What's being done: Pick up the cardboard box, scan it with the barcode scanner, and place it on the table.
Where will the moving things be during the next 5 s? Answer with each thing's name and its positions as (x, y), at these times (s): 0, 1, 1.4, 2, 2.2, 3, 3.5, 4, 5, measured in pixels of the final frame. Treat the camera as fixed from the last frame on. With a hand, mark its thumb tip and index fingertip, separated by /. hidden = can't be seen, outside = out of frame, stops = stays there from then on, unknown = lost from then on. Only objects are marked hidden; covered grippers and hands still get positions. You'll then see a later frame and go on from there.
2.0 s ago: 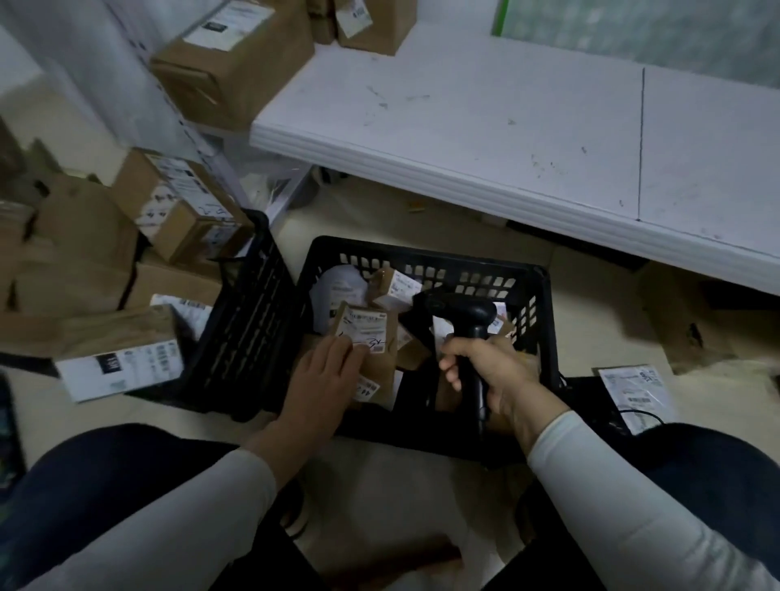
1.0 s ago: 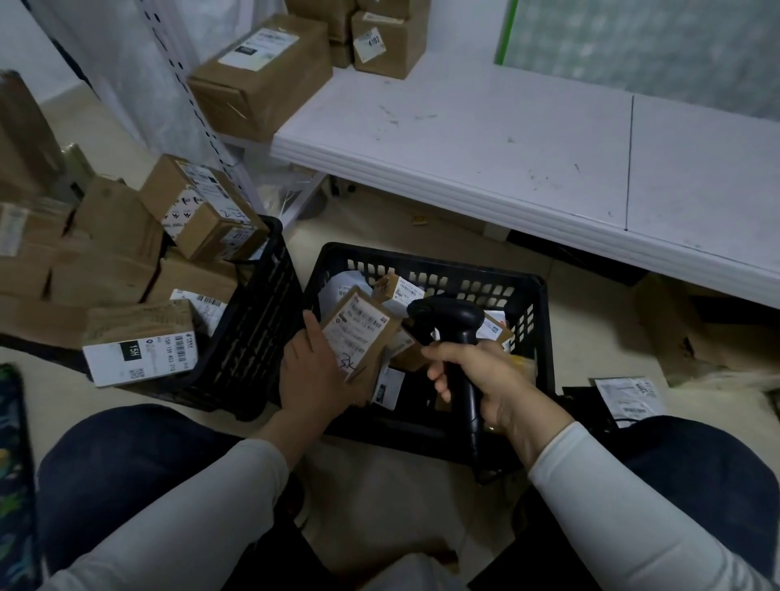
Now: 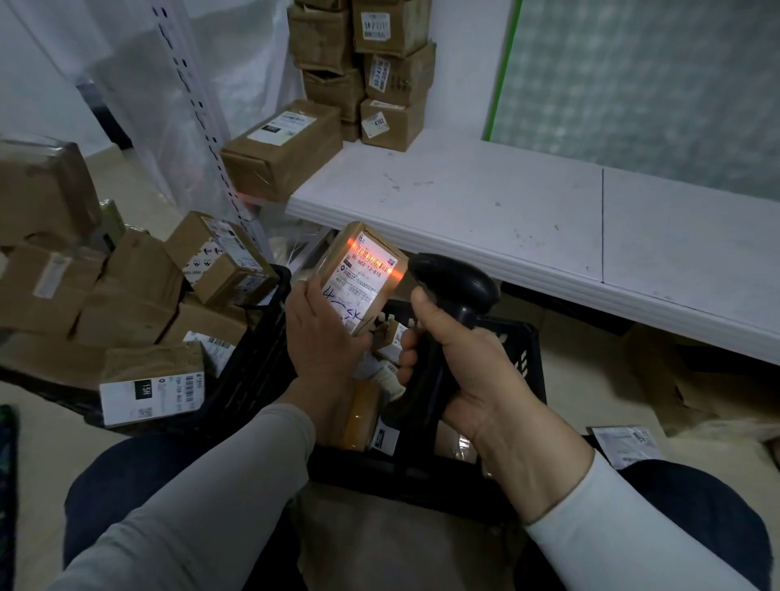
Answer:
black handheld barcode scanner: (439, 329) (453, 302) (508, 224) (488, 175) (478, 179) (447, 280) (439, 325) (441, 328) (513, 316)
small cardboard box with purple writing on its label: (361, 278) (369, 250) (428, 151) (435, 135) (440, 133) (449, 119) stops
orange-taped cardboard box labeled 4023: (353, 414) (353, 414) (353, 414) (353, 414) (353, 414) (353, 414) (357, 419) (378, 422) (435, 242)
left hand: (377, 328)/(313, 281) (373, 308)/(323, 257) (434, 196)/(384, 143) (437, 172)/(425, 148) (422, 163)/(429, 138) (361, 248)/(364, 241) (395, 388)/(380, 371) (401, 405)/(374, 369) (412, 284)/(410, 239)
right hand: (404, 292)/(407, 325) (429, 259)/(423, 292) (487, 190)/(479, 214) (471, 152)/(467, 171) (461, 156)/(460, 170) (418, 283)/(423, 288) (415, 331)/(422, 333) (415, 331)/(423, 333) (480, 313)/(483, 311)

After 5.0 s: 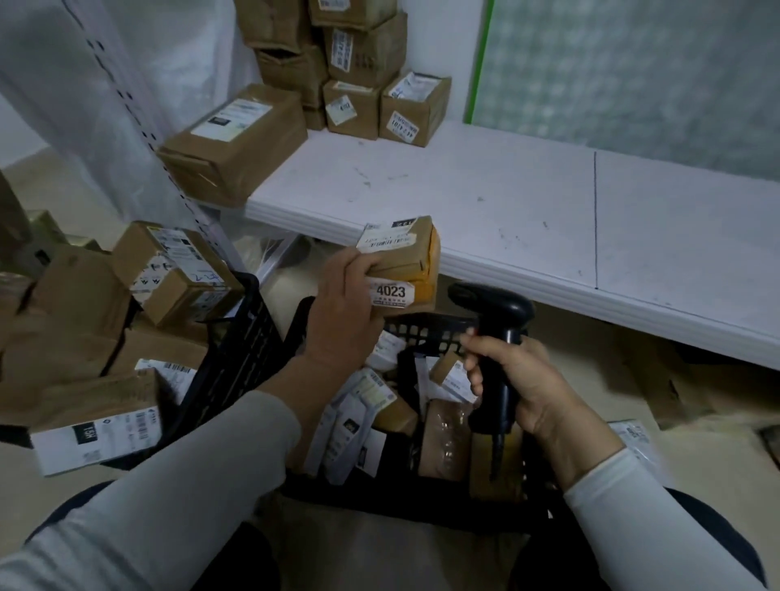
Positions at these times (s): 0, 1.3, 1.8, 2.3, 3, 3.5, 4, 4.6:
black handheld barcode scanner: (495, 344) (499, 288) (470, 321) (477, 306) (489, 181) (474, 177) (472, 190) (450, 320)
orange-taped cardboard box labeled 4023: (400, 263) (375, 238) (331, 266) (340, 252) (412, 38) (430, 50) (433, 53) (413, 67)
left hand: (380, 305)/(374, 257) (356, 206)/(309, 197) (340, 206)/(300, 184) (339, 197)/(302, 189) (387, 55)/(388, 80) (404, 34)/(391, 56) (429, 89)/(428, 50) (342, 295)/(340, 280)
right hand: (457, 341)/(461, 338) (466, 317)/(475, 309) (442, 356)/(444, 321) (445, 349)/(446, 308) (449, 192)/(462, 189) (444, 182)/(452, 176) (443, 194)/(449, 188) (419, 338)/(429, 338)

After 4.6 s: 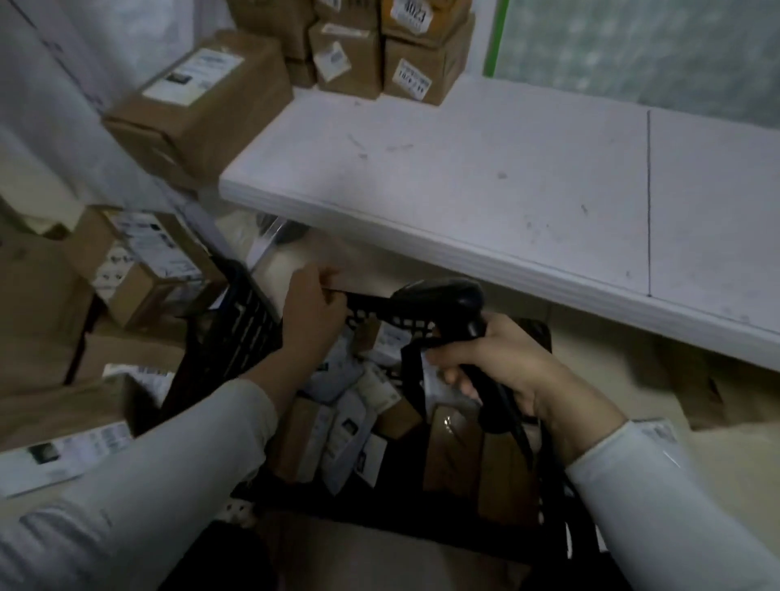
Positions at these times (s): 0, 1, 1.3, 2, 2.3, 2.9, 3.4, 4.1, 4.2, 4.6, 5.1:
black handheld barcode scanner: (463, 335) (414, 361) (430, 357) (448, 412) (451, 427) (459, 435) (535, 297) (537, 139) (526, 143) (503, 136) (503, 148)
cardboard box with white label and blank end sticker: (301, 440) (313, 418) (314, 392) (301, 363) (289, 367) (285, 370) (377, 326) outside outside outside outside
left hand: (334, 291)/(332, 272) (329, 402)/(302, 419) (328, 371)/(290, 365) (316, 339)/(301, 317) (311, 334)/(300, 310) (314, 333)/(299, 305) (361, 254)/(374, 262) outside outside outside outside
right hand: (423, 356)/(435, 357) (381, 379)/(389, 375) (397, 377)/(410, 378) (384, 415)/(409, 441) (381, 427)/(415, 471) (387, 434)/(422, 472) (458, 296)/(479, 293) (485, 134)/(500, 117) (475, 145)/(488, 132) (451, 160)/(462, 140) (453, 171)/(462, 151)

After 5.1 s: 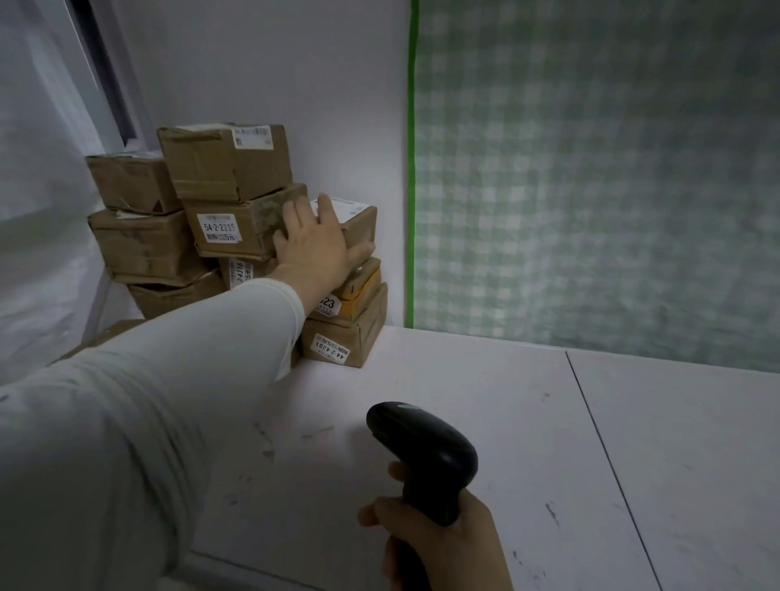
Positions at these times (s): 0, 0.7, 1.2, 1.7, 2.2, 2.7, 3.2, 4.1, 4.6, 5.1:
black handheld barcode scanner: (429, 485) outside outside outside outside outside hidden hidden hidden outside
cardboard box with green patterned sticker: outside outside outside outside outside outside outside outside outside (395, 431)
left hand: (371, 240)/(320, 192) outside outside outside outside outside outside outside outside (420, 469)/(336, 427)
right hand: (368, 530)/(378, 494) outside outside outside outside outside unknown

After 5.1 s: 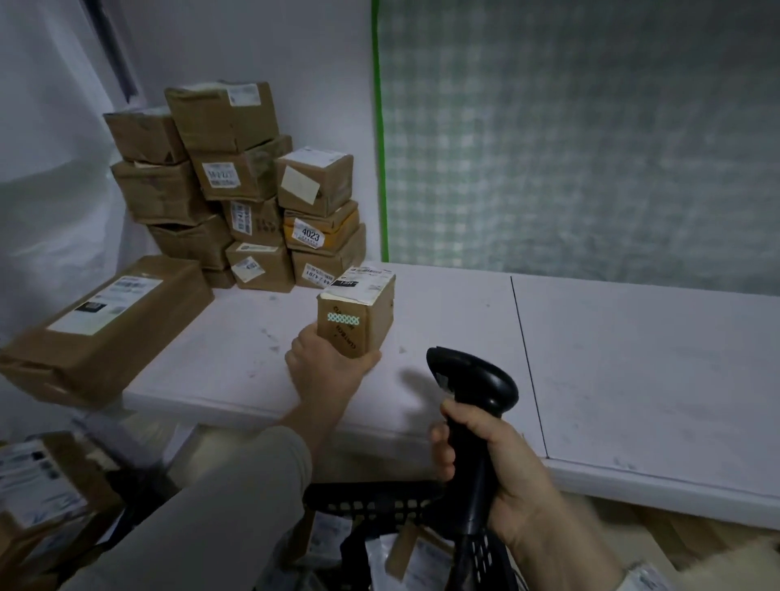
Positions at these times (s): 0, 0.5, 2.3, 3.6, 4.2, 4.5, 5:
black handheld barcode scanner: (472, 429) (445, 384) (470, 554) (354, 541) outside outside (477, 442)
cardboard box with green patterned sticker: (357, 310) (368, 281) hidden (370, 260) stops
yellow-taped cardboard box with handwritten numbers: hidden hidden outside outside outside outside (320, 448)
left hand: (382, 349)/(322, 328) (376, 322)/(369, 278) outside outside outside/(99, 569) outside/(100, 541) (259, 379)/(257, 394)
right hand: (432, 407)/(442, 420) (411, 374)/(415, 383) (432, 572)/(442, 584) (309, 583)/(318, 576) outside outside (415, 461)/(423, 453)

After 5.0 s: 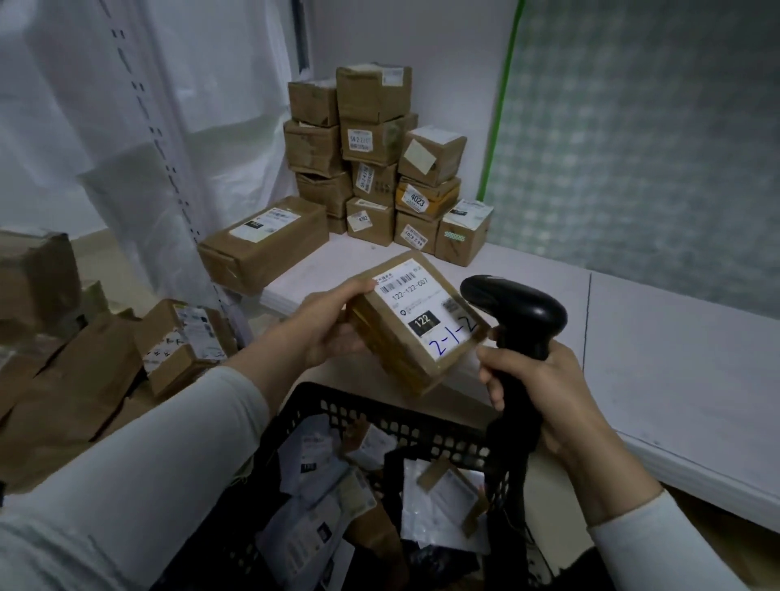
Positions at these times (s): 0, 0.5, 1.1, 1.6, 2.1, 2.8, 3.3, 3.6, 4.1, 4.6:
black handheld barcode scanner: (522, 347) (574, 329) (570, 307) (541, 335) (453, 434) (427, 433) (426, 424) (427, 434) (459, 396) (504, 382)
yellow-taped cardboard box with handwritten numbers: (417, 322) (498, 303) (524, 257) (510, 248) (504, 251) stops
long cardboard box with yellowish label: (368, 518) (368, 518) (368, 518) (368, 518) (368, 518) (360, 505) (363, 503) (328, 487) (360, 356) (408, 321)
left hand: (375, 285)/(367, 299) (487, 255)/(451, 252) (515, 260)/(519, 245) (491, 268)/(491, 235) (353, 443)/(353, 439) (397, 521)/(355, 515) (370, 476)/(369, 498) (330, 478)/(334, 503) (400, 410)/(329, 389) (455, 354)/(396, 355)
right hand: (475, 350)/(481, 348) (535, 327)/(540, 328) (537, 303)/(542, 298) (508, 330)/(514, 322) (428, 443)/(431, 440) (405, 446)/(408, 432) (403, 438)/(407, 428) (402, 445)/(407, 439) (424, 406)/(431, 402) (468, 387)/(473, 382)

